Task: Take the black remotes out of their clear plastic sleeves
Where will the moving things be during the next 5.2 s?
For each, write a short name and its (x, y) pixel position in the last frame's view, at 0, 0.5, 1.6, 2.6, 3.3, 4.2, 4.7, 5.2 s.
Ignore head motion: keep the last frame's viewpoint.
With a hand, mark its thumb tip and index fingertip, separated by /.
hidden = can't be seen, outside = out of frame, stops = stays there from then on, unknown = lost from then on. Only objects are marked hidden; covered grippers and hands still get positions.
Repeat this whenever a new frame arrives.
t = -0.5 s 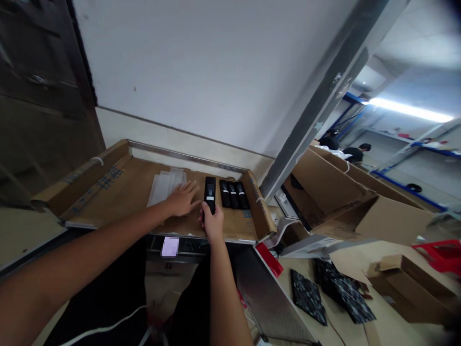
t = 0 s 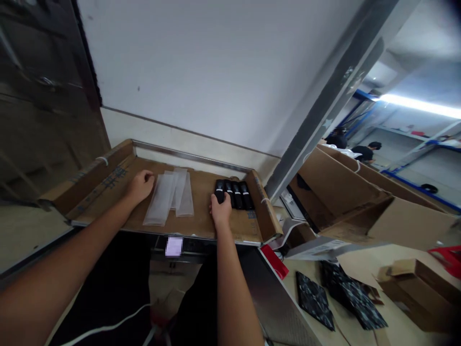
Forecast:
right hand: (212, 194)/(221, 191) (216, 194)/(224, 189) (216, 193)/(218, 189) (215, 192)/(213, 191) (216, 194)/(216, 191) (201, 194)/(201, 199) (204, 192)/(204, 191) (199, 191)/(201, 190)

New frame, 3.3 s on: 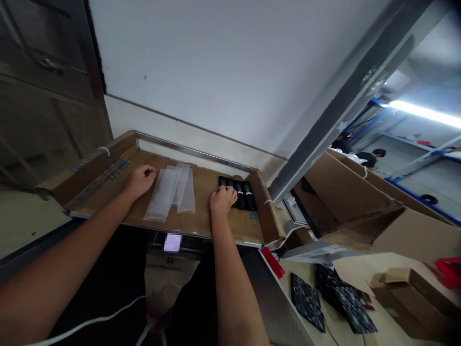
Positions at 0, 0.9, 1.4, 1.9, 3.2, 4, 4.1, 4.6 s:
right hand: (219, 194)/(218, 190) (203, 193)/(203, 198) (207, 190)/(207, 189) (202, 190)/(203, 189) (203, 188)/(205, 189) (209, 186)/(209, 189) stops

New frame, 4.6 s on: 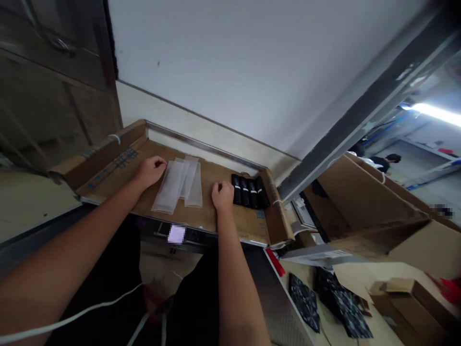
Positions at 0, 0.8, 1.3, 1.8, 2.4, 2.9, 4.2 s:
black remote control: (236, 188) (236, 188) (236, 188) (236, 188) (236, 188) (237, 184) (222, 198)
clear plastic sleeve: (170, 185) (170, 185) (170, 185) (170, 185) (171, 181) (205, 151) (194, 167)
left hand: (164, 165)/(166, 165) (163, 165)/(166, 165) (164, 165)/(167, 165) (170, 172)/(169, 169) (165, 199)/(165, 196) (206, 181)/(209, 180) (205, 180)/(208, 177)
right hand: (217, 183)/(216, 186) (220, 181)/(217, 184) (221, 182)/(219, 189) (215, 185)/(214, 188) (224, 186)/(223, 185) (229, 191)/(234, 186) (234, 200)/(234, 201)

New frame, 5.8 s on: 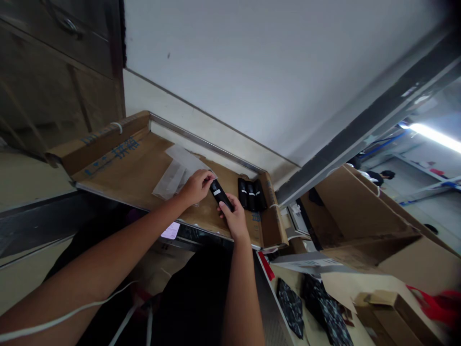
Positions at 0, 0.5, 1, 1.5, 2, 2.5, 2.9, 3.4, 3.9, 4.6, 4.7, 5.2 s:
black remote control: (220, 195) (221, 189) (218, 186) (219, 187) (217, 188) (214, 178) (214, 176) (220, 172) (155, 148) (148, 146) stops
clear plastic sleeve: (189, 161) (206, 163) (210, 169) (214, 173) (212, 175) (213, 179) (215, 179) (217, 178) (148, 154) (143, 152) stops
left hand: (211, 180)/(213, 180) (216, 186)/(218, 189) (221, 193)/(224, 197) (215, 195)/(216, 197) (213, 193)/(213, 194) (216, 196)/(215, 197) (215, 182)/(210, 185) (222, 170)/(218, 171) (158, 143)/(154, 140) (143, 175)/(145, 165) (128, 187)/(134, 172) (143, 172)/(142, 167)
right hand: (220, 203)/(223, 196) (230, 199)/(228, 194) (225, 197)/(224, 191) (225, 197)/(225, 191) (221, 201)/(224, 193) (218, 195)/(224, 190) (223, 194)/(226, 190) (215, 199)/(215, 192) (214, 197)/(214, 190) (214, 192)/(214, 191) stops

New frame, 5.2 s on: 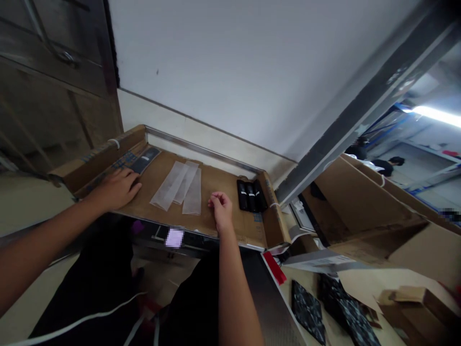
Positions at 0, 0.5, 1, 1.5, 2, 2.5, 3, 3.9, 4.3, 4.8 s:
black remote control: (243, 195) (243, 195) (242, 189) (231, 192) (233, 185) (215, 198) stops
clear plastic sleeve: (169, 185) (169, 185) (171, 184) (171, 172) (192, 161) (186, 165) (187, 164) (187, 164) (181, 168) (177, 170)
left hand: (142, 184)/(141, 179) (167, 186)/(166, 183) (163, 207)/(170, 199) (161, 184)/(159, 183) (198, 181)/(199, 182) (198, 178)/(198, 179) (198, 181)/(204, 180) (199, 183)/(207, 181) stops
right hand: (212, 197)/(213, 196) (225, 199)/(232, 191) (232, 197)/(239, 193) (224, 197)/(236, 195) (226, 192)/(230, 194) (224, 202)/(220, 199) (223, 202)/(220, 198) (222, 202)/(220, 198) (217, 202)/(216, 196) (215, 198)/(214, 193)

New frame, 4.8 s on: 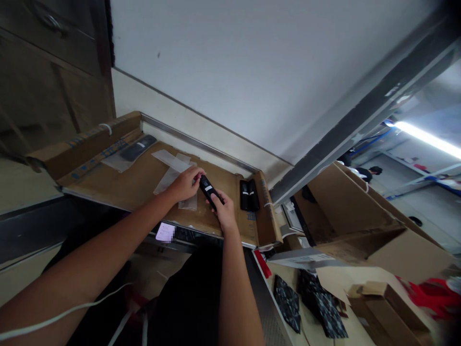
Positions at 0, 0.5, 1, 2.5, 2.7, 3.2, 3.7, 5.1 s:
black remote control: (210, 192) (207, 190) (208, 185) (208, 183) (209, 183) (204, 177) (206, 179) (156, 154)
clear plastic sleeve: (174, 162) (179, 158) (195, 162) (208, 175) (207, 174) (205, 179) (208, 184) (151, 162)
left hand: (198, 179)/(205, 176) (194, 173)/(197, 173) (204, 181)/(206, 181) (202, 188)/(203, 189) (203, 191)/(204, 191) (209, 199)/(207, 199) (211, 175)/(208, 174) (154, 149)/(152, 139)
right hand: (212, 194)/(211, 189) (206, 198)/(208, 187) (214, 193)/(212, 187) (208, 195)/(214, 190) (207, 193)/(215, 190) (212, 196)/(217, 195) (215, 197)/(218, 196) (218, 209)/(217, 209)

